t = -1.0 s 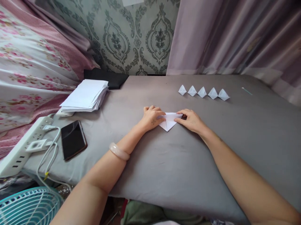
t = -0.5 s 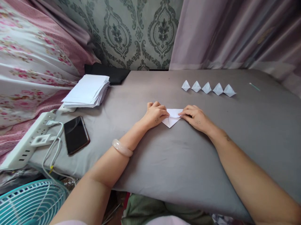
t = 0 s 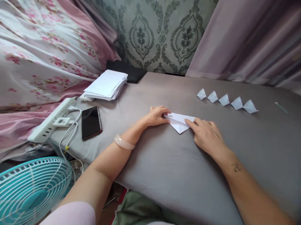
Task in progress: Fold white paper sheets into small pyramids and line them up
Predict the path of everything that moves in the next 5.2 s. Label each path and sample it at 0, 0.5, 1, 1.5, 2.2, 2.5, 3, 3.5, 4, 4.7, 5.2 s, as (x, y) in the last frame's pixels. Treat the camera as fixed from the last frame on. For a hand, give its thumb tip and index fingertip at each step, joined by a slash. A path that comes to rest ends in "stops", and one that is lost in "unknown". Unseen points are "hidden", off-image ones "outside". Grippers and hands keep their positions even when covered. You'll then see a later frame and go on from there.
partly folded white paper sheet: (180, 122) (180, 122) (180, 122) (178, 121) (180, 121) (180, 122) (180, 122) (181, 121) (185, 118) (187, 118) (182, 121)
left hand: (170, 121)/(171, 114) (167, 116)/(168, 118) (167, 117)/(166, 120) (164, 121)/(164, 124) (175, 125)/(171, 120) (173, 124)/(167, 124) (169, 115)/(165, 113) (171, 112)/(167, 111) (177, 113)/(174, 110) (174, 115)/(173, 115) (171, 120)/(169, 123)
right hand: (198, 130)/(186, 120) (198, 129)/(186, 122) (198, 129)/(187, 122) (184, 124)/(183, 117) (181, 127)/(186, 120) (185, 127)/(193, 124) (192, 121)/(193, 119) (193, 121)/(199, 108) (198, 119)/(197, 114) (202, 123)/(200, 124) (197, 127)/(192, 128)

